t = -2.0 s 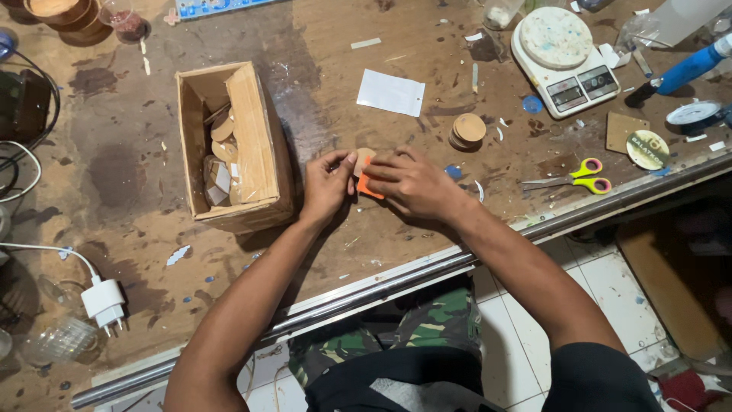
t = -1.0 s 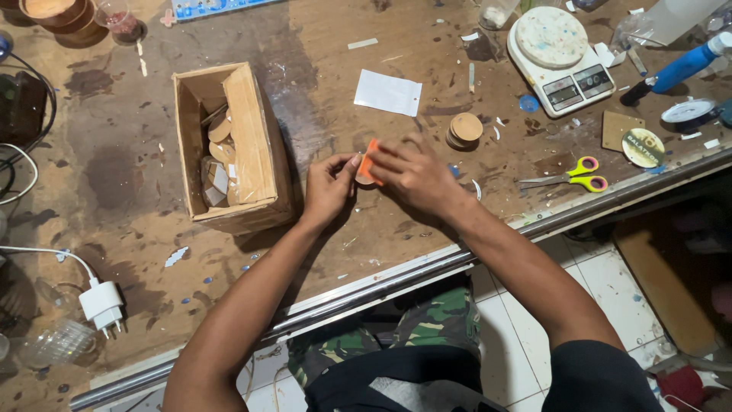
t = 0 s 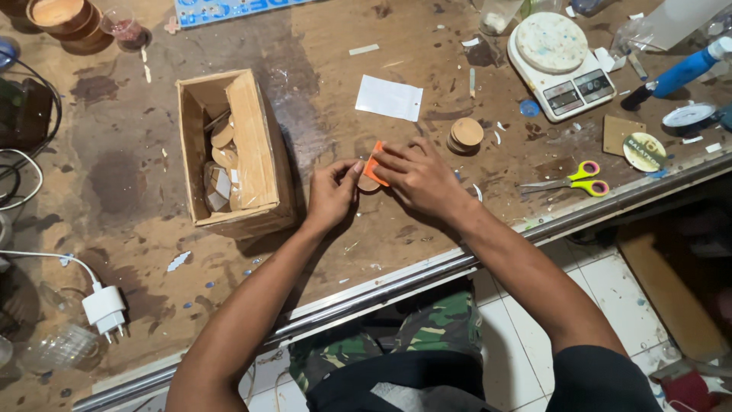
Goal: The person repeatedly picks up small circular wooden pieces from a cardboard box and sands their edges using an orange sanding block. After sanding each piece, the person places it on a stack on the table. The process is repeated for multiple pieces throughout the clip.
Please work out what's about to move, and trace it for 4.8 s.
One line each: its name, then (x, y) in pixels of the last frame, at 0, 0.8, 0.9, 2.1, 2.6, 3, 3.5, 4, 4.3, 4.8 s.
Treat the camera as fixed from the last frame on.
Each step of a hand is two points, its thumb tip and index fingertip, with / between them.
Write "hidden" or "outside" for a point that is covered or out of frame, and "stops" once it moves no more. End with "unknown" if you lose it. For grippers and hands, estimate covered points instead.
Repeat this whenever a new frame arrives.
orange sanding block: (379, 164) (378, 169) (373, 180) (376, 166) (382, 162) (378, 167) (370, 182) (381, 163) (379, 166) (376, 170)
small round wooden disc: (368, 177) (366, 177) (366, 176) (366, 164) (369, 169) (365, 166) (368, 162) (369, 167) (367, 167) (364, 173)
right hand: (381, 181)/(369, 171) (384, 183)/(370, 171) (380, 193)/(366, 182) (380, 188)/(367, 176) (385, 177)/(373, 164) (382, 179)/(374, 169) (375, 196)/(363, 188) (383, 178)/(373, 166) (380, 185)/(368, 173) (380, 184)/(372, 172)

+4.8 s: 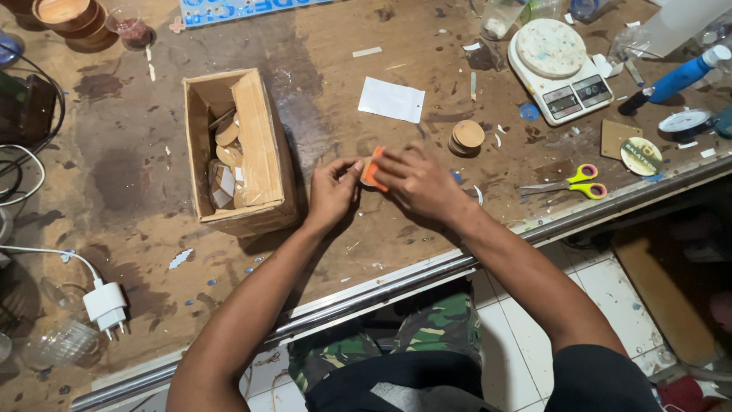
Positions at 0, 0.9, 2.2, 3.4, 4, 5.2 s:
right hand: (382, 183)/(374, 171) (379, 194)/(368, 184) (380, 194)/(364, 184) (384, 191)/(367, 179) (389, 179)/(375, 165) (382, 195)/(367, 186)

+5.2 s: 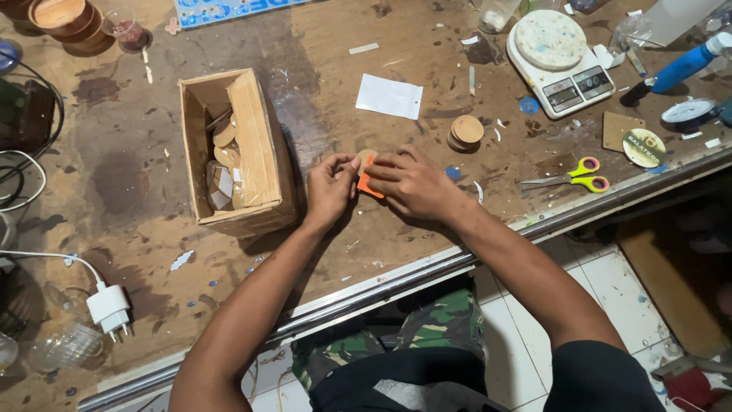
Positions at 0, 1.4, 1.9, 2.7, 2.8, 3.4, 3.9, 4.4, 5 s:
orange sanding block: (371, 179) (372, 176) (382, 156) (376, 171) (369, 177) (398, 139) (395, 175) stops
small round wooden disc: (366, 159) hidden (367, 164) (364, 159) (365, 156) (363, 155) (368, 158) (385, 168) (469, 120)
right hand: (381, 193)/(366, 184) (382, 190)/(367, 178) (389, 174)/(372, 158) (384, 184)/(368, 167) (381, 190)/(361, 177) (402, 158)/(390, 144) (381, 188)/(394, 174) (376, 189)/(376, 154) (460, 126)/(477, 113)

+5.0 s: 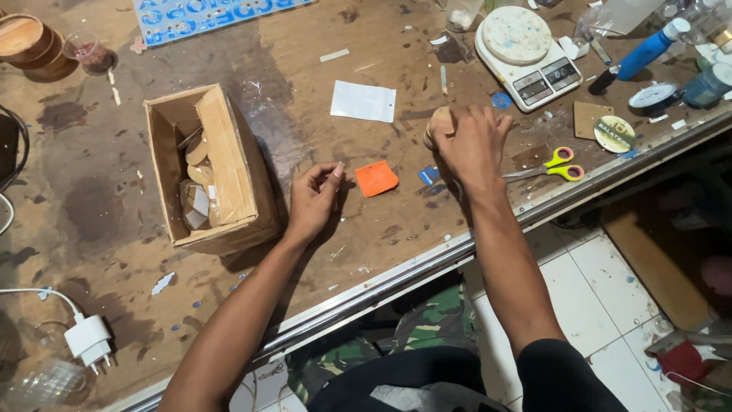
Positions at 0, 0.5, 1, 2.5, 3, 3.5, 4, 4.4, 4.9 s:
orange sanding block: (376, 179) (376, 179) (376, 179) (361, 172) (362, 170) (364, 170) (373, 157) (407, 151) (395, 160)
small round wooden disc: hidden hidden hidden hidden hidden hidden (316, 172) (374, 179) (370, 177)
left hand: (340, 168)/(343, 165) (339, 169)/(344, 164) (339, 170)/(343, 164) (182, 133)/(193, 138) (165, 158)/(184, 175) (170, 167)/(179, 180) (299, 189)/(299, 187) (365, 193)/(364, 194) (379, 200)/(344, 158)
right hand: (434, 128)/(450, 114) (428, 135)/(446, 114) (401, 135)/(420, 109) (368, 176)/(379, 173) (369, 175)/(374, 170) (371, 178)/(371, 168) (377, 162)/(372, 152) (384, 147)/(402, 159) (373, 164)/(376, 173)

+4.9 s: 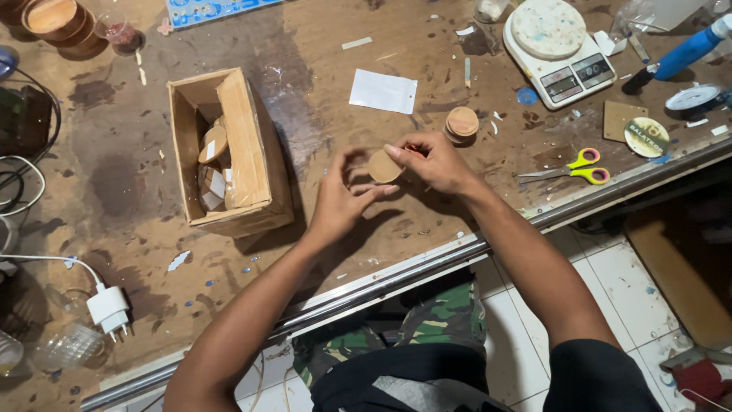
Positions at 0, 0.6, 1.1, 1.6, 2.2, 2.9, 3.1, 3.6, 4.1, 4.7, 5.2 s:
orange sanding block: (411, 150) (407, 161) (404, 155) (403, 147) (363, 168) (367, 158) (370, 146) (374, 146) (362, 172) (373, 149) (362, 173)
small round wooden disc: (384, 166) (377, 172) (369, 163) (369, 157) (361, 153) stops
left hand: (392, 190)/(359, 145) (371, 173)/(375, 147) (372, 170)/(372, 168) (361, 162)/(367, 169) (356, 159)/(363, 163) (354, 158)/(360, 159) stops
right hand: (388, 153)/(390, 162) (380, 166)/(381, 166) (379, 162)/(381, 162) (387, 149)/(384, 142) (370, 180)/(356, 177) (372, 174)/(360, 164) (374, 176)/(358, 168) (379, 168)/(365, 156) (373, 184)/(356, 180) (377, 171)/(364, 160) (374, 185)/(356, 180)

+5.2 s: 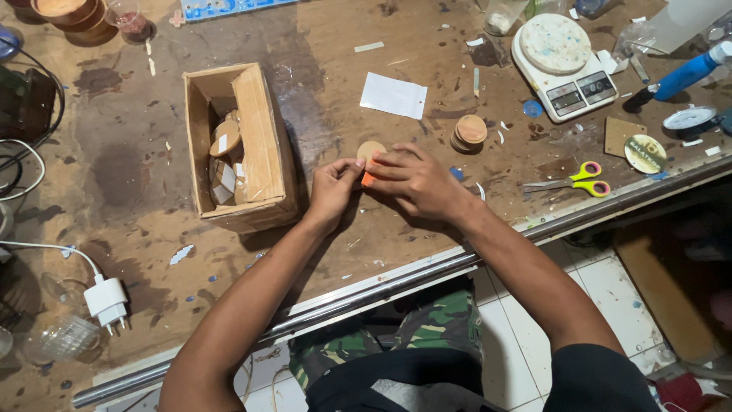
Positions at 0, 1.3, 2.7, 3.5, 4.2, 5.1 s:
orange sanding block: (373, 175) (386, 147) (371, 177) (377, 166) (372, 175) (381, 161)
small round wooden disc: (371, 153) (371, 156) (364, 162) (366, 165) hidden (372, 175)
left hand: (361, 158)/(367, 159) (364, 161)/(370, 165) (349, 154)/(358, 164) (351, 156)/(361, 166) (358, 158)/(361, 173) (361, 161)/(368, 174)
right hand: (384, 187)/(367, 181) (386, 176)/(373, 166) (380, 196)/(365, 188) (381, 191)/(366, 183) (381, 195)/(363, 187) (387, 179)/(374, 169)

